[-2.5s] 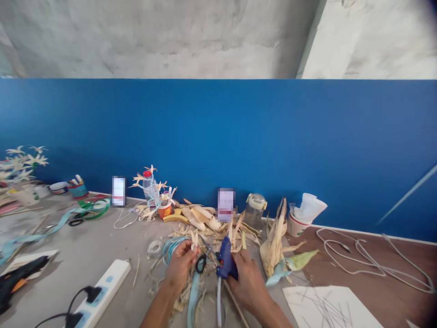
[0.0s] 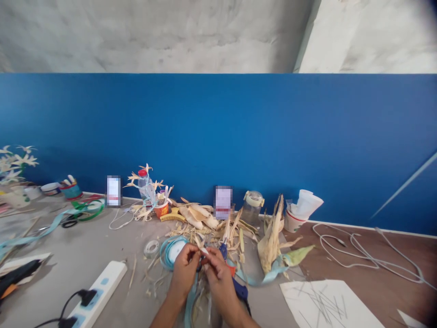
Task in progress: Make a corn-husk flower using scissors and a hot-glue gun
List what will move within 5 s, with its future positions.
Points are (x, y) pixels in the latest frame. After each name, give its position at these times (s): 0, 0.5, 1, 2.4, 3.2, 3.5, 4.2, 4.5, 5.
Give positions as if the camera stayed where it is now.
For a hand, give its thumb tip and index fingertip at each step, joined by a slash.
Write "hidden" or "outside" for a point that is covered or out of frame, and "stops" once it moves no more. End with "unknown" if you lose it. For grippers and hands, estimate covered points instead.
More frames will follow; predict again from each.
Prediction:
blue hot-glue gun: (236, 279) (236, 279) (236, 279) (219, 262) (216, 258) (221, 262) (234, 273) (228, 300) (228, 300)
small corn-husk petal: (201, 245) (205, 249) (206, 250) (189, 242) (192, 241) (193, 245) (193, 243) stops
left hand: (202, 251)/(200, 254) (208, 254)/(208, 259) (210, 256)/(209, 261) (195, 245)/(195, 252) (196, 246)/(196, 252) (197, 249)/(196, 252) (195, 246)/(198, 252) stops
right hand: (205, 265)/(199, 251) (217, 246)/(216, 243) unknown

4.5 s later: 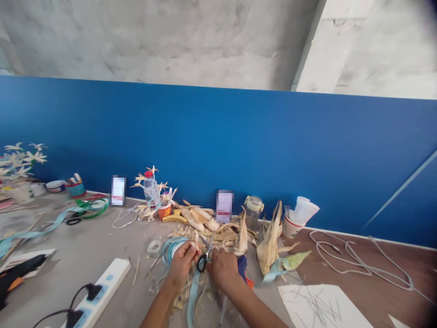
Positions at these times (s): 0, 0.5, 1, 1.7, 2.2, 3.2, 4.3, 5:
black-handled scissors: (205, 258) (204, 255) (208, 257) (216, 251) (216, 256) (223, 265) stops
left hand: (197, 244)/(200, 250) (198, 245)/(198, 249) (200, 248)/(200, 245) (193, 243)/(196, 243) (188, 243)/(192, 242) (189, 244)/(193, 243) (190, 245)/(195, 244) (191, 246)/(196, 244)
right hand: (210, 262)/(212, 258) (203, 263)/(210, 252) (216, 258)/(214, 257) (215, 260)/(210, 254) (213, 268)/(209, 266) (229, 279)/(219, 282) stops

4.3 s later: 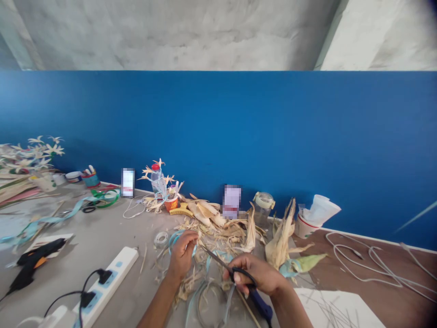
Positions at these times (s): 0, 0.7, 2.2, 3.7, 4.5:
small corn-husk petal: (199, 237) (200, 238) (199, 237) (194, 238) (190, 236)
right hand: (234, 278)/(225, 281) (234, 281)/(226, 281) (236, 281)/(230, 277) (233, 291)/(227, 286) (230, 286)/(222, 285)

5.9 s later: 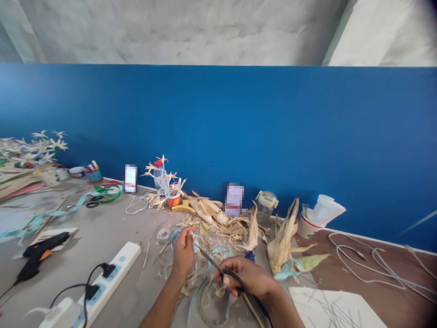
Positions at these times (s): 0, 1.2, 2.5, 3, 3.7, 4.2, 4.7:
black-handled scissors: (218, 268) (220, 272) (219, 265) (217, 264) (220, 258) (226, 252) (219, 250)
right hand: (223, 281)/(215, 281) (226, 284)/(220, 285) (217, 273)/(214, 278) (216, 277)/(213, 277) (219, 267)/(218, 272) (223, 258)/(223, 248) (224, 245)/(225, 229)

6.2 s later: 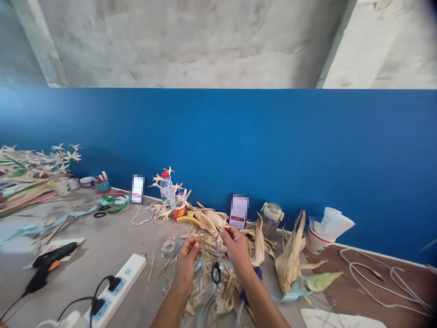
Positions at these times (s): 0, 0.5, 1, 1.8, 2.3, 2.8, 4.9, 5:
small corn-husk petal: (224, 229) (206, 234) (204, 239) hidden hidden hidden hidden hidden
wide corn-husk piece: hidden hidden hidden hidden (211, 261) hidden (220, 254) (223, 253)
left hand: (201, 241)/(200, 242) (196, 244)/(192, 236) (193, 258)/(190, 237) (178, 238)/(181, 237) (201, 250)/(205, 249) (214, 263)/(223, 266) (223, 260)/(225, 258) (222, 258)/(222, 259)
right hand: (221, 229)/(221, 234) (205, 234)/(205, 238) (203, 238)/(201, 242) (198, 247)/(194, 240) (236, 240)/(231, 238) (235, 252)/(227, 250) unknown

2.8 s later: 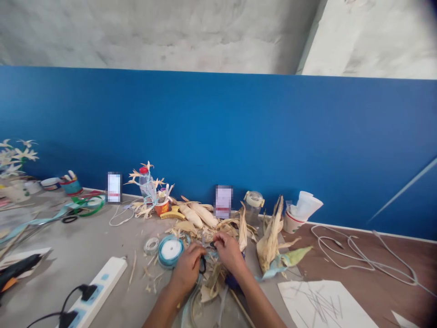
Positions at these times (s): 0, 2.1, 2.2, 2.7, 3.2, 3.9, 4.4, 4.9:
black-handled scissors: (206, 257) (206, 257) (206, 257) (206, 257) (206, 257) (206, 257) (199, 266) (200, 265)
wide corn-husk piece: hidden (203, 247) (206, 245) (205, 248) (204, 242) (202, 239) stops
left hand: (199, 256)/(208, 257) (206, 253)/(209, 250) (205, 251)/(206, 251) (199, 245)/(199, 250) (197, 243)/(196, 248) (193, 242)/(193, 245) stops

